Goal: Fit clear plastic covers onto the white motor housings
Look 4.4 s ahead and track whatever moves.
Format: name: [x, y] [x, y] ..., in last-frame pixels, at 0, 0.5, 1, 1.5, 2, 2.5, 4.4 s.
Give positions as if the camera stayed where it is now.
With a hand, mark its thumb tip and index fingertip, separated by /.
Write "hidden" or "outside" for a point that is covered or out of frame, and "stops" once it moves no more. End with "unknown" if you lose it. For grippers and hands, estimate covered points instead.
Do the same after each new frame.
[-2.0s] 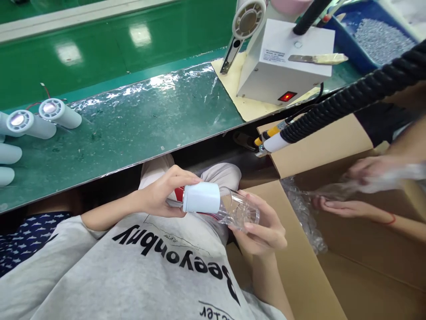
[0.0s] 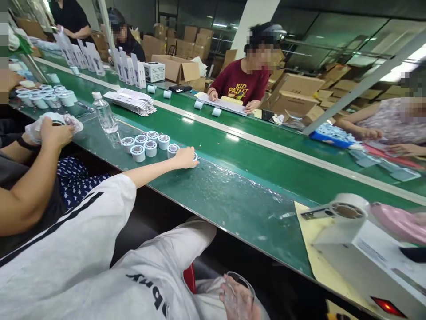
clear plastic cover: hidden [244, 255] [243, 270] [244, 281] [250, 293] [252, 299] outside
white motor housing: [192, 158] [218, 252] [235, 263] [237, 272] [242, 284] [244, 289] [297, 319]
left hand: [203, 164]/[198, 158] [239, 253]/[231, 256] [228, 280]/[246, 263] [229, 290]/[250, 264] [223, 299]/[266, 280] [228, 304]/[263, 283] outside/[315, 311]

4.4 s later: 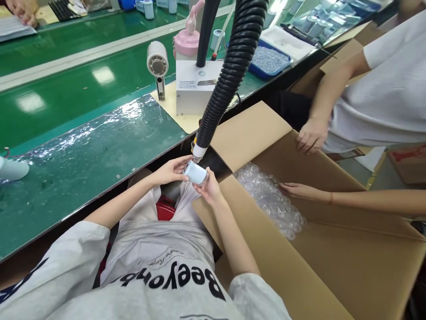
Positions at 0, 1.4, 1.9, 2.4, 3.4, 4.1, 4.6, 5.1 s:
clear plastic cover: [198, 174] outside hidden hidden hidden hidden hidden hidden
white motor housing: [195, 172] hidden [171, 189] [145, 196] [150, 205] [151, 209] [150, 215] [153, 217]
clear plastic cover: hidden hidden hidden hidden [159, 205] [160, 209] [158, 214] [161, 216]
right hand: [204, 161]/[192, 174] outside [320, 237]/[314, 238] [265, 194]/[265, 198] [162, 203]/[168, 210] [163, 222]/[162, 204] [162, 222]/[164, 201] [165, 206]/[170, 201]

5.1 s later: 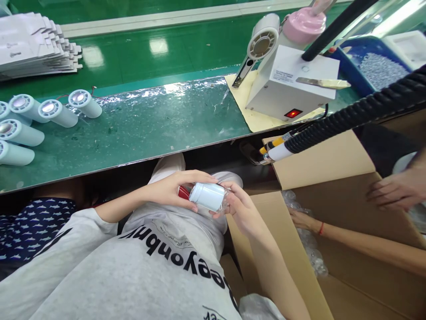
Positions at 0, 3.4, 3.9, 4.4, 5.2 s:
white motor housing: [207, 196] [141, 54] stops
clear plastic cover: [214, 198] [142, 57] stops
white motor housing: [85, 103] [124, 130] [188, 190] [196, 183] [198, 186]
left hand: [199, 214]/[222, 183] [121, 114]/[134, 131] [197, 184]/[202, 187] [197, 200]/[206, 176] [194, 206]/[213, 172]

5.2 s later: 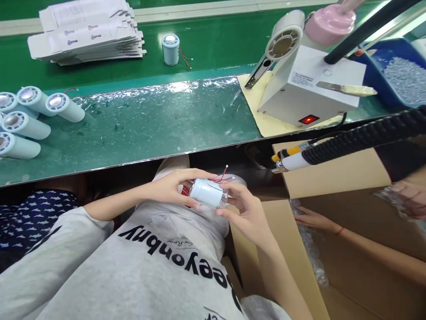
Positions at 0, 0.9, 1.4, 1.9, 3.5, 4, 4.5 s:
white motor housing: [207, 192] [207, 197] [210, 201] [209, 194] [154, 51] stops
clear plastic cover: [215, 195] [215, 200] [217, 203] [213, 195] [155, 56] stops
white motor housing: [65, 108] [65, 108] [65, 108] [65, 108] [65, 108] [66, 114] [167, 161]
left hand: [201, 212]/[222, 178] [198, 215]/[222, 185] [198, 217]/[223, 189] [203, 207]/[214, 177] [115, 83]/[107, 71] [85, 111]/[73, 113] [170, 146]/[174, 154]
right hand: [214, 209]/[217, 188] [223, 193]/[217, 189] [228, 183]/[204, 201] [216, 206]/[215, 197] unknown

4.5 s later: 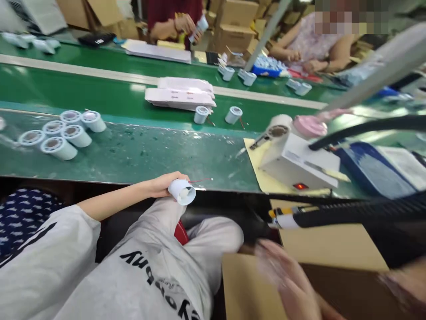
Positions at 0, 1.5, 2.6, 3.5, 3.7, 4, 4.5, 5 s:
white motor housing: [182, 191] [196, 220] [209, 226] [211, 232] stops
clear plastic cover: hidden [214, 222] [216, 230] [218, 235] [218, 236] [219, 240] [219, 238] [217, 237]
left hand: [186, 179]/[187, 186] [206, 213]/[204, 218] [203, 242]/[220, 213] [198, 249]/[224, 225] [197, 249]/[224, 225] [197, 251]/[224, 228] [201, 247]/[223, 227] [202, 251]/[222, 219]

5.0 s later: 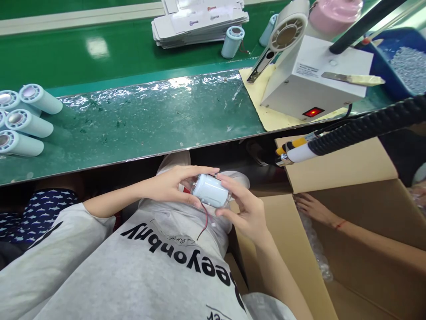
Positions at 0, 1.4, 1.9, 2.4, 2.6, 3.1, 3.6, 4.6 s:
white motor housing: [211, 190] [172, 33] stops
clear plastic cover: [215, 192] [172, 38] stops
white motor housing: hidden [71, 103] [75, 104] [148, 128] [185, 162] [196, 182] [206, 183] [211, 188]
clear plastic cover: hidden hidden hidden hidden [269, 185] [221, 179] [213, 185] [219, 190]
left hand: [204, 209]/[222, 172] [169, 69]/[159, 46] [82, 99]/[63, 99] [145, 108]/[154, 121] [194, 142]/[194, 154] [206, 178]/[207, 179] [205, 197]/[218, 174] [202, 205]/[226, 175]

